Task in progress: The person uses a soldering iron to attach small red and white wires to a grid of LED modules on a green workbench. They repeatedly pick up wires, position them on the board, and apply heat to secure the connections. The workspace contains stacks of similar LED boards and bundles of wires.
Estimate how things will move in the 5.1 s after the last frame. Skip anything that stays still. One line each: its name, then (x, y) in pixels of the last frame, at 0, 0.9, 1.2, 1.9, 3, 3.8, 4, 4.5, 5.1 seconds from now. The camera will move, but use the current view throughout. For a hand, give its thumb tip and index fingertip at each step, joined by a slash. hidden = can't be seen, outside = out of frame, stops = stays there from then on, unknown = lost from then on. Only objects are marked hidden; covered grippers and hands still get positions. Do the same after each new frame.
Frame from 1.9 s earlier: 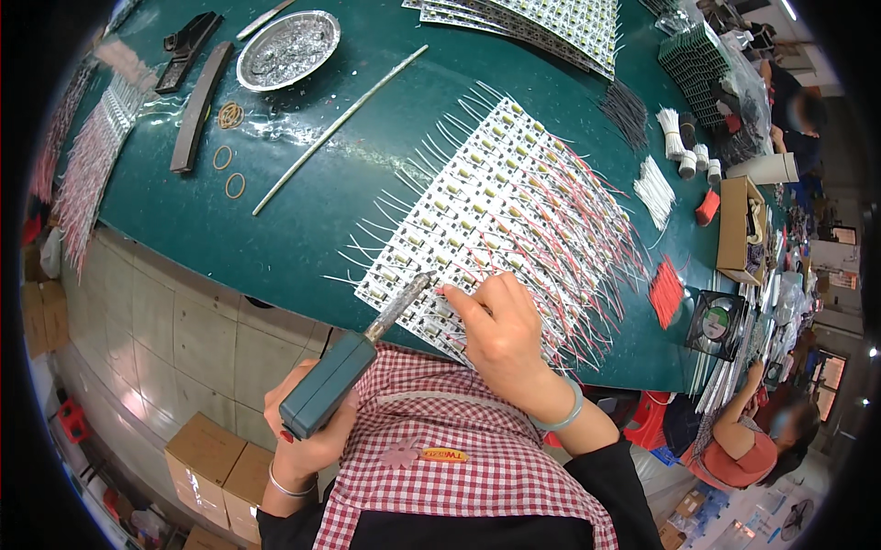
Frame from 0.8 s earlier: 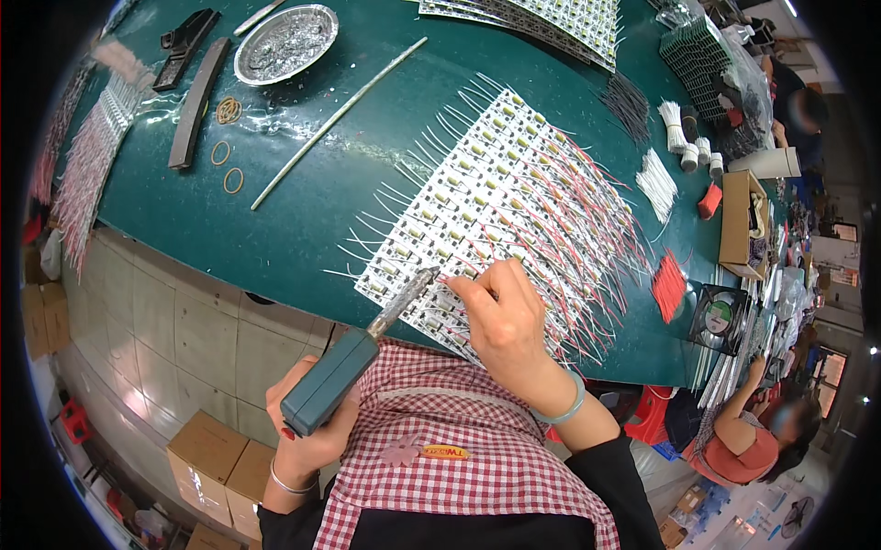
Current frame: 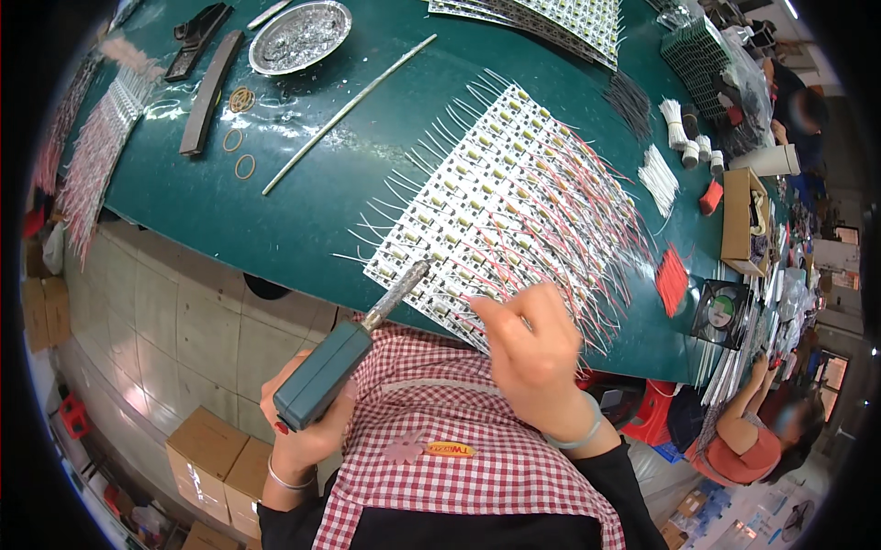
dark green soldering gun: (347, 345) (360, 349) (346, 356) (336, 356) (348, 364) (347, 363) (344, 365) (316, 350) (77, 220)
small bunch of red wires: (465, 298) (443, 285) (443, 284) (474, 324) (433, 303) (433, 302) (433, 302) hidden hidden
left hand: (346, 387)/(338, 367) (350, 388)/(342, 373) (345, 393)/(338, 377) (337, 398)/(329, 377) (343, 400)/(334, 386) (341, 401)/(335, 387) (340, 402)/(332, 385) (327, 387)/(311, 367) (149, 234)/(124, 208)
right hand: (493, 322)/(479, 302) (454, 301)/(451, 288) (454, 301)/(450, 288) (489, 337)/(486, 325) (444, 317)/(442, 308) (445, 315)/(445, 312) (446, 314)/(445, 312) (442, 316)/(443, 310) (435, 329)/(432, 316)

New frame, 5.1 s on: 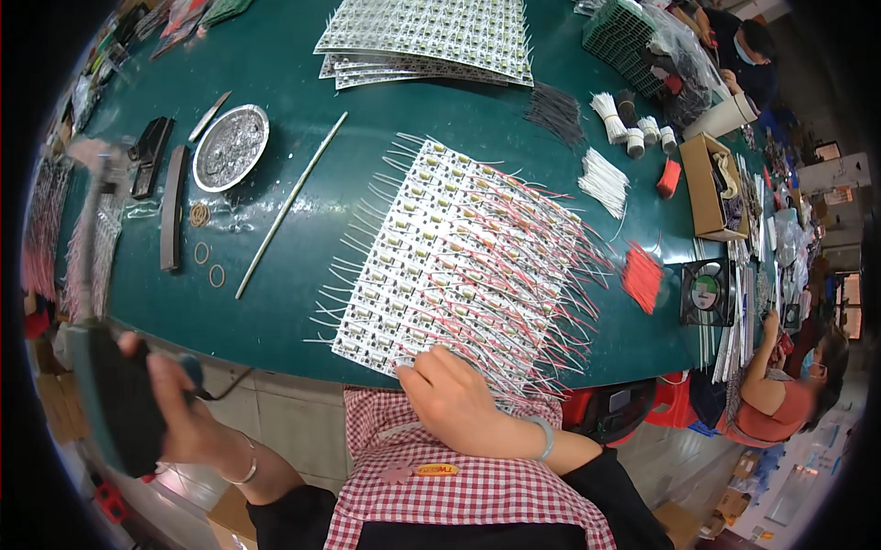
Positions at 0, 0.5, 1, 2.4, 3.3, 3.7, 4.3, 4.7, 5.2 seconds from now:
dark green soldering gun: (99, 346) (179, 249) (184, 270) (185, 242) (189, 249) (196, 252) (248, 246) (362, 231) (413, 215)
small bunch of white wires: hidden hidden hidden hidden (599, 167) (586, 163) (528, 168) (484, 174) (482, 172)
left hand: (158, 349)/(134, 332) (211, 284)/(192, 271) (216, 306)/(202, 294) (219, 284)/(223, 296) (221, 292)/(208, 273) (234, 294)/(211, 273) (288, 293)/(256, 258) (376, 282)/(354, 247) (422, 259)/(410, 252)
right hand: (410, 382)/(404, 373) (513, 236)/(516, 232) (492, 223)/(499, 219) (598, 188)/(604, 179) (608, 182)/(607, 174) (602, 180)/(595, 169) (530, 178)/(523, 161) (506, 197)/(494, 174) (501, 203)/(490, 172)

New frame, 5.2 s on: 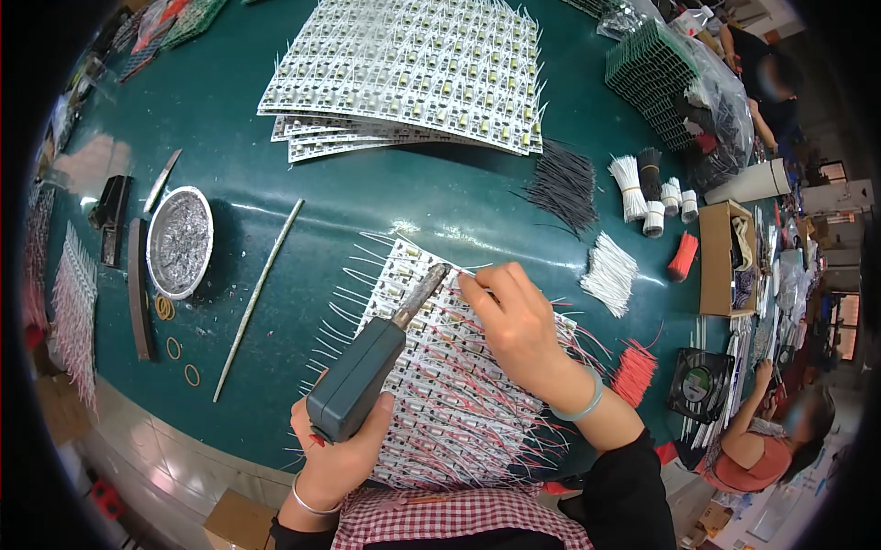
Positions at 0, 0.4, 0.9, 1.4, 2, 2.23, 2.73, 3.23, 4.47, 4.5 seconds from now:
dark green soldering gun: (376, 344) (381, 345) (389, 344) (393, 343) (379, 351) (375, 353) (371, 366) (382, 366) (364, 382) (364, 382)
small bunch of white wires: (461, 272) (461, 271) (460, 271) (459, 272) (460, 272) (465, 291) (451, 294) (450, 293) (446, 312) (446, 312)
left hand: (387, 398)/(374, 390) (387, 396)/(375, 381) (391, 393)/(381, 378) (391, 392)/(379, 386) (383, 401)/(372, 382) (381, 405)/(365, 380) (375, 416)/(360, 395) (381, 412)/(369, 399) (367, 429)/(354, 407) (368, 430)/(355, 408)
right hand: (482, 309)/(470, 276) (478, 307)/(467, 275) (482, 305)/(468, 276) (477, 305)/(468, 275) (477, 303)/(467, 276) (484, 306)/(475, 278) (474, 326)/(459, 293) (470, 325)/(459, 295) (469, 346)/(457, 315) (467, 346)/(455, 316)

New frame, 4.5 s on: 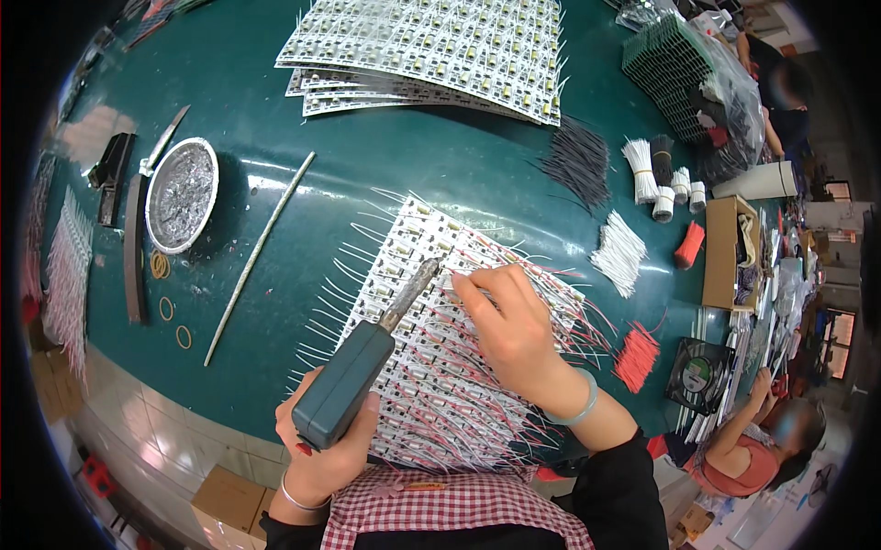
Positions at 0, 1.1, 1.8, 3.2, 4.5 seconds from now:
dark green soldering gun: (365, 346) (367, 353) (377, 350) (355, 369) (355, 374)
small bunch of white wires: (454, 276) (450, 276) (450, 276) (440, 298) (442, 296)
left hand: (367, 398)/(355, 374) (368, 400)/(357, 381) (371, 398)/(362, 386) (361, 416)/(345, 389) (356, 418)/(347, 401)
right hand: (473, 313)/(464, 280) (470, 309)/(459, 278) (467, 308)/(457, 279) (464, 327)/(448, 299) (464, 326)/(448, 298)

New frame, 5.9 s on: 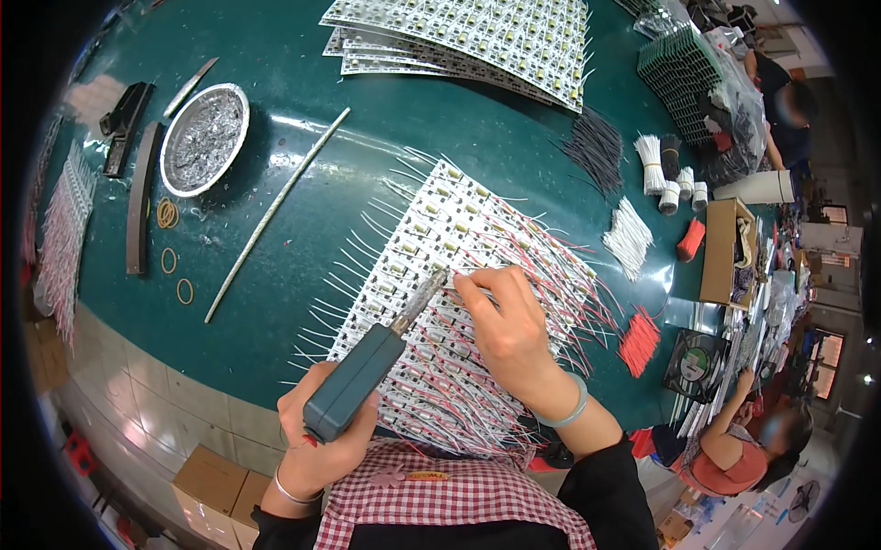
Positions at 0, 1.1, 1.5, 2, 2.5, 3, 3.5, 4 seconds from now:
dark green soldering gun: (376, 349) (361, 352) (357, 362) (368, 366) (357, 371) (348, 368) (350, 370) (372, 364)
small bunch of white wires: (456, 276) (461, 290) (445, 295) (445, 296) (446, 297) (465, 314) (447, 307) (445, 292)
left hand: (369, 393)/(358, 380) (362, 398)/(350, 377) (357, 406)/(345, 386) (362, 409)/(352, 398) (358, 413)/(346, 401) (351, 414)/(340, 390) (351, 416)/(341, 396) (366, 407)/(354, 393)
right hand: (477, 308)/(464, 276) (480, 317)/(471, 284) (468, 328)/(455, 293) (466, 328)/(453, 295) (466, 325)/(454, 294) (492, 345)/(482, 310) (468, 336)/(458, 306) (474, 323)/(451, 294)

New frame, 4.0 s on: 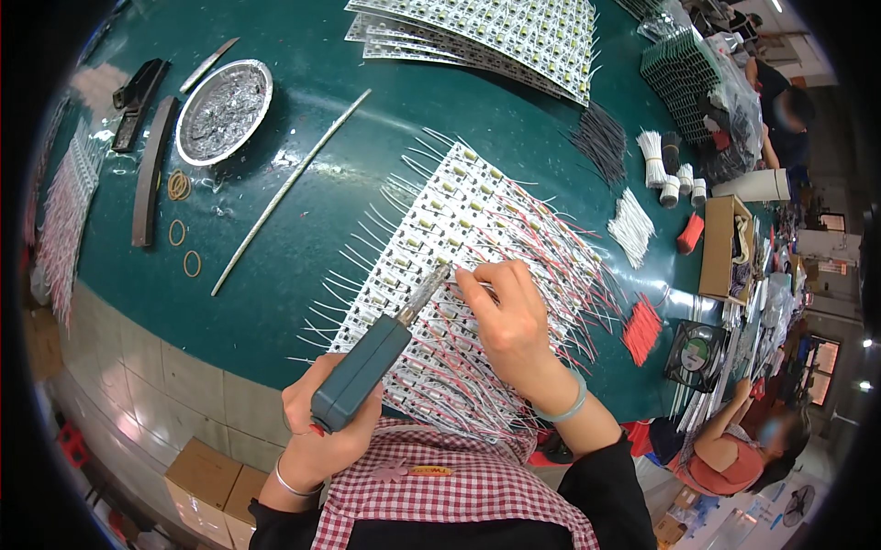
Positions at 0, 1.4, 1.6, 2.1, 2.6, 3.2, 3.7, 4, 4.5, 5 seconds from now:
dark green soldering gun: (383, 340) (243, 313) (303, 345) (366, 361) (372, 359) (359, 364) (346, 364) (348, 372) (356, 377) (360, 375)
small bunch of white wires: (457, 271) (463, 283) (453, 289) (450, 292) (449, 293) (449, 292) (456, 324) (437, 310) stops
left hand: (374, 385)/(364, 369) (278, 365)/(248, 329) (325, 394)/(305, 369) (365, 407)/(358, 389) (368, 402)/(360, 390) (361, 410)/(355, 393) (354, 411)/(345, 391) (353, 416)/(345, 397) (356, 420)/(347, 404) (356, 418)/(345, 407)
right hand: (484, 302)/(463, 272) (477, 302)/(470, 275) (472, 312)/(464, 286) (468, 319)/(459, 291) (468, 322)/(459, 292) (466, 321)/(458, 292) (476, 349)/(470, 319) (457, 335)/(448, 308) stops

